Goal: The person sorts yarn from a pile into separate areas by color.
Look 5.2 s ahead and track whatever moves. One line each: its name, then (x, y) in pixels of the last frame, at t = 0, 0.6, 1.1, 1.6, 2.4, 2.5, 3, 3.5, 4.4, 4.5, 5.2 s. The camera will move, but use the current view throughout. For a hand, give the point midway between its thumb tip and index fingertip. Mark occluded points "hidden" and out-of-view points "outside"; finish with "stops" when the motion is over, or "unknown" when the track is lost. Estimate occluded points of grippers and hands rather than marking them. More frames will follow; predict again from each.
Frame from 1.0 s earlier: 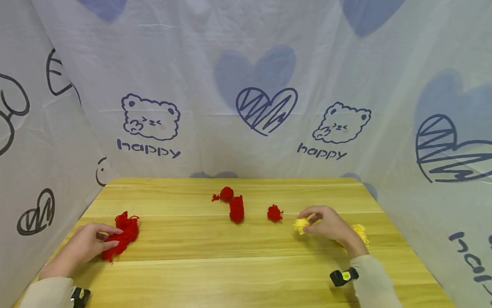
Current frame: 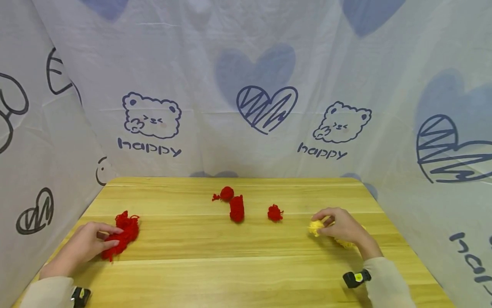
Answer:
left hand: (126, 233) (126, 232) (126, 232) (126, 232) (126, 232) (126, 232) (127, 232) (131, 228) (175, 219) (182, 218) (215, 210)

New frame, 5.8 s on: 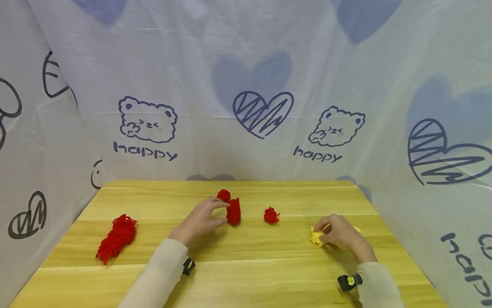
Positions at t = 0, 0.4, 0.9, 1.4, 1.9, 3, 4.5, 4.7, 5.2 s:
oblong red yarn skein: (234, 212) (235, 212) (235, 212) (233, 217) (226, 218) (206, 216) (176, 220) (172, 223) (163, 225)
left hand: (228, 210) (234, 210) (237, 216) (234, 217) (226, 218) (207, 217) (179, 221) (176, 222) (168, 225)

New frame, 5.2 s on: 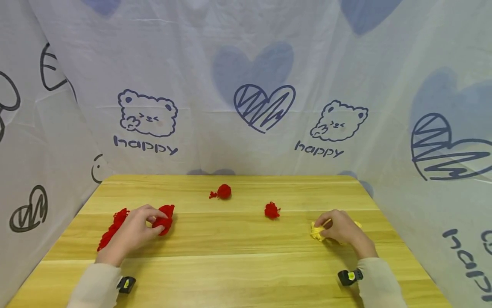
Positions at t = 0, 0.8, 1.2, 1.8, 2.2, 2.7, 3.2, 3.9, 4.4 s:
oblong red yarn skein: (164, 220) (152, 223) (149, 224) (145, 225) (143, 229) (142, 229) (143, 230) (150, 231) (150, 231)
left hand: (169, 220) (158, 223) (155, 225) (152, 226) (149, 229) (149, 231) (148, 228) (186, 205) (208, 194)

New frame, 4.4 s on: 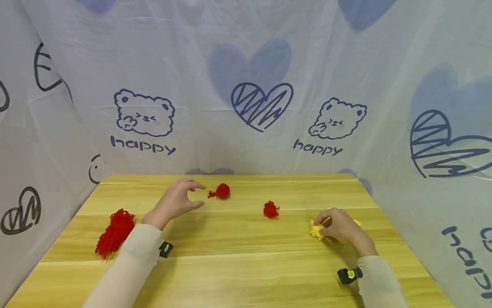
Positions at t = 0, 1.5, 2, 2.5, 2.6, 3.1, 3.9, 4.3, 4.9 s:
round red yarn ball: (222, 191) (222, 192) (222, 193) (225, 194) (226, 194) (227, 197) (219, 201) (210, 205) (200, 208)
left hand: (206, 194) (226, 189) (225, 189) (227, 192) (228, 192) (229, 195) (222, 200) (213, 203) (204, 206)

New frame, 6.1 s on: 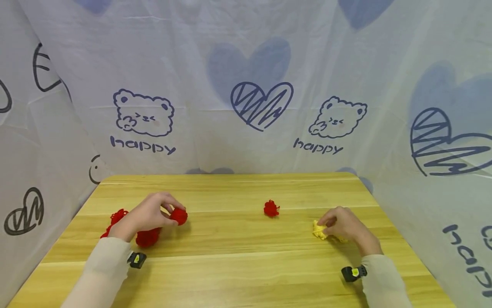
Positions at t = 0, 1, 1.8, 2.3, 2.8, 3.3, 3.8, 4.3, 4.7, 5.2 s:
round red yarn ball: (178, 216) (171, 229) (164, 230) stops
left hand: (184, 214) (176, 229) (168, 230) (170, 230) (176, 226) (210, 207) (244, 204) (259, 207) (266, 206) (271, 202)

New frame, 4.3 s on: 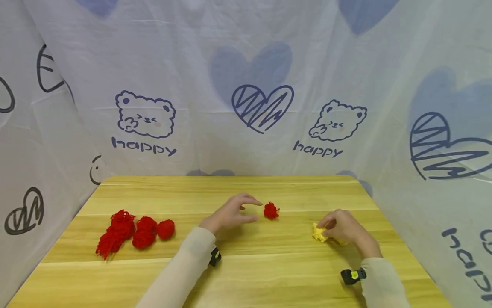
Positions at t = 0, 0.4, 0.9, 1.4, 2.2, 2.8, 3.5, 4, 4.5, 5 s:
small frayed red yarn ball: (271, 210) (271, 210) (271, 211) (271, 212) (266, 218) (256, 216) (238, 217) (223, 217) (207, 218) (194, 222)
left hand: (258, 208) (266, 207) (271, 204) (273, 210) (267, 216) (257, 214) (240, 215) (227, 216) (212, 216) (198, 218)

